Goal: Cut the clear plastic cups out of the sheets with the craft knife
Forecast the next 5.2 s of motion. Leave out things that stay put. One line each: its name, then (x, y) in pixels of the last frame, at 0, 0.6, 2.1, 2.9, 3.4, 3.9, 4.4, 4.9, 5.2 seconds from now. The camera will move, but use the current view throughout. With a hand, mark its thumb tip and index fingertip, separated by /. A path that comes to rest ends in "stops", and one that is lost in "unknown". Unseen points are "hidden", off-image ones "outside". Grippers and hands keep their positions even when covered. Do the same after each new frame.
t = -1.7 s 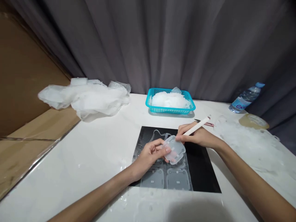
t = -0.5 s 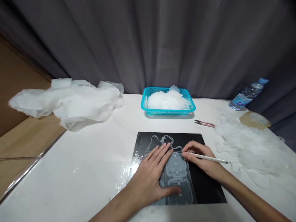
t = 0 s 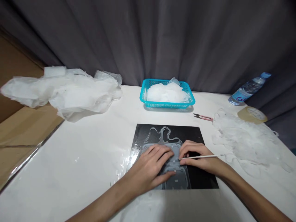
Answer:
white craft knife: (202, 157) (198, 161) (192, 165) (203, 125) (200, 128) (200, 127) (199, 129) (199, 129) (204, 123)
clear molded plastic sheet: (166, 170) (164, 162) (161, 170) stops
clear plastic cup: (173, 154) (173, 150) (171, 145) (169, 141) (166, 144) (165, 145) (164, 144) (164, 143) (166, 129)
clear plastic cup: (176, 179) (175, 176) (172, 168) stops
clear plastic cup: hidden (150, 179) hidden hidden hidden hidden (148, 172) stops
left hand: (175, 173)/(175, 153) (174, 170)/(175, 148) (174, 161)/(173, 141) (170, 157)/(164, 133) (163, 147)/(164, 148) (165, 146)/(162, 151) (159, 143)/(158, 151) (155, 137)/(156, 153) (160, 145)/(160, 143)
right hand: (179, 162)/(180, 161) (178, 164)/(178, 163) (174, 155)/(170, 149) (181, 127)/(179, 134) (179, 133)/(173, 138) (180, 132)/(174, 137) (178, 133)/(173, 138) (178, 133)/(174, 138) (180, 121)/(177, 127)

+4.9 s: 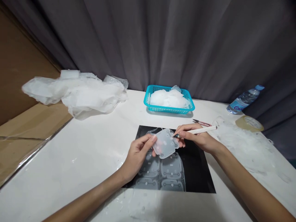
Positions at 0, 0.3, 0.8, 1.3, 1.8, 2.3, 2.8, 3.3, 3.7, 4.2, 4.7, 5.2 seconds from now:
white craft knife: (198, 131) (202, 125) (180, 108) (169, 155) (188, 145) (169, 158) (169, 166) (172, 170) (194, 113) (182, 126) (176, 153) (174, 154)
clear molded plastic sheet: (161, 168) (161, 168) (156, 167) (157, 171) (157, 169) (157, 169) (157, 169) (157, 169) (156, 165) (152, 168) stops
clear plastic cup: (165, 143) (168, 130) (171, 95) hidden hidden hidden hidden hidden hidden hidden hidden hidden
clear plastic cup: hidden hidden (149, 146) (148, 147) (149, 146) (149, 146) (149, 146) (149, 146) (174, 111) (151, 139) (143, 135) (144, 144)
clear plastic cup: (172, 166) (172, 166) (166, 169) (165, 174) (161, 164) stops
clear plastic cup: (150, 166) (150, 166) (142, 170) (143, 172) (141, 169) stops
left hand: (157, 136)/(157, 152) (161, 145)/(161, 144) (154, 155)/(154, 142) (152, 166)/(156, 140) (153, 164)/(155, 140) (153, 164)/(156, 140) (153, 165)/(155, 139) (154, 165)/(155, 133) (153, 164)/(153, 129) (155, 142)/(156, 136) (153, 138)/(148, 135) (153, 139)/(149, 136)
right hand: (178, 134)/(174, 139) (180, 123)/(178, 129) (170, 99)/(168, 99) (154, 156)/(155, 155) (169, 138)/(170, 139) (154, 159)/(155, 156) (153, 159)/(153, 158) (152, 161)/(149, 154) (182, 106)/(179, 111) (163, 125)/(158, 130) (154, 143)/(154, 143) (157, 143)/(159, 147)

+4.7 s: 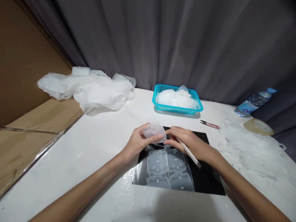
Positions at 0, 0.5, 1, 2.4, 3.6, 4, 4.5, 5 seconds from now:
white craft knife: (188, 152) (185, 152) (183, 145) (186, 144) (187, 151) (186, 154) (194, 149) (201, 164)
clear plastic cup: (154, 133) (155, 141) (153, 139) (151, 139) (154, 149) (155, 152) (157, 145) (163, 142)
left hand: (164, 136)/(159, 132) (164, 137)/(160, 134) (161, 131)/(159, 133) (161, 146)/(158, 140) (165, 142)/(160, 145) (162, 146)/(161, 148) (163, 139)/(162, 139) (164, 144)/(164, 144)
right hand: (166, 141)/(164, 140) (168, 141)/(169, 144) (165, 142)/(167, 134) (171, 135)/(171, 135) (162, 147)/(168, 149) (165, 149)/(170, 152) (168, 144)/(167, 141) (173, 146)/(170, 147)

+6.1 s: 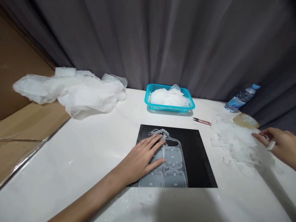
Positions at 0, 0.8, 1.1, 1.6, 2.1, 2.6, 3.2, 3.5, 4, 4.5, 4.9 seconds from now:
white craft knife: (271, 145) (197, 161) (196, 163) (201, 170) (198, 183) (206, 148) (199, 133) (198, 131) (199, 133) (199, 131) (188, 95)
clear molded plastic sheet: (164, 163) (161, 161) (162, 162) (162, 162) (162, 162) (164, 166) (162, 170) (162, 170) (162, 170) (162, 170) (162, 166)
clear plastic cup: (173, 158) (171, 151) (171, 152) (171, 152) (171, 152) (179, 134) (166, 143) (166, 143) (167, 144) (169, 142) (183, 83)
left hand: (166, 161)/(166, 141) (175, 170)/(170, 146) (174, 168)/(172, 144) (175, 170)/(173, 145) (176, 170)/(172, 142) (175, 170)/(168, 135) (170, 154)/(167, 140) (167, 149)/(168, 147) (165, 143)/(171, 151) (161, 141)/(171, 149) (162, 172)/(164, 145)
right hand: (254, 134)/(261, 139) (179, 164)/(178, 162) (178, 165)/(177, 166) (182, 165)/(180, 169) (180, 166)/(171, 160) (191, 132)/(184, 128) (181, 137)/(175, 139) (181, 136)/(175, 138) (182, 138)/(177, 141) (182, 133)/(177, 136) (184, 90)/(180, 89)

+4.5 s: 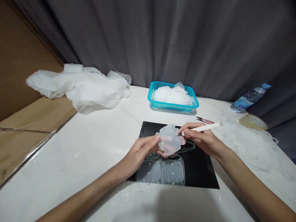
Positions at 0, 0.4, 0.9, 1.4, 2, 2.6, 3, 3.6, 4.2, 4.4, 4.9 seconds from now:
white craft knife: (202, 129) (192, 93) (182, 149) (172, 163) (173, 178) (227, 99) (194, 130) (185, 137) (184, 139) stops
clear molded plastic sheet: (162, 166) (163, 163) (161, 165) (160, 169) (160, 169) (158, 170) (155, 175) (151, 179) stops
clear plastic cup: (170, 139) (187, 80) hidden hidden hidden hidden hidden hidden hidden hidden hidden
clear plastic cup: hidden hidden (153, 149) (152, 149) (152, 149) (206, 95) (165, 137) (157, 151) (156, 153) (156, 155) (157, 155)
left hand: (162, 138)/(172, 146) (162, 169)/(165, 142) (158, 169)/(162, 131) (154, 168)/(153, 150) (155, 171)/(156, 135) (152, 165)/(150, 132) (151, 161)/(158, 139) (155, 153)/(154, 155) (150, 147)/(155, 158) (151, 150)/(155, 159) (152, 159)/(154, 163)
right hand: (183, 130)/(178, 133) (187, 87)/(184, 87) (161, 148)/(161, 147) (156, 163)/(154, 162) (159, 163)/(156, 163) (209, 91)/(205, 95) (176, 131)/(169, 132) (170, 139)/(163, 142) (171, 141)/(164, 144) stops

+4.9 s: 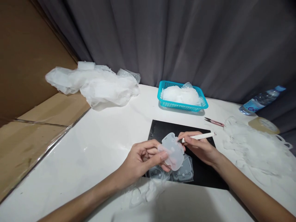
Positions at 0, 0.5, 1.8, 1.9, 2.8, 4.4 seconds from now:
white craft knife: (198, 137) (212, 138) (208, 180) (208, 180) (197, 173) (202, 112)
clear plastic cup: (172, 151) (164, 149) (165, 157) (165, 157) (164, 146) hidden
left hand: (169, 154)/(169, 158) (167, 145)/(159, 154) (170, 164)/(169, 159) (170, 163)/(170, 159) (158, 147)/(166, 148) unknown
right hand: (185, 139)/(177, 142) (187, 134)/(179, 135) (181, 159)/(175, 157) (181, 158)/(175, 156) (183, 156)/(175, 147) (197, 102)/(194, 103)

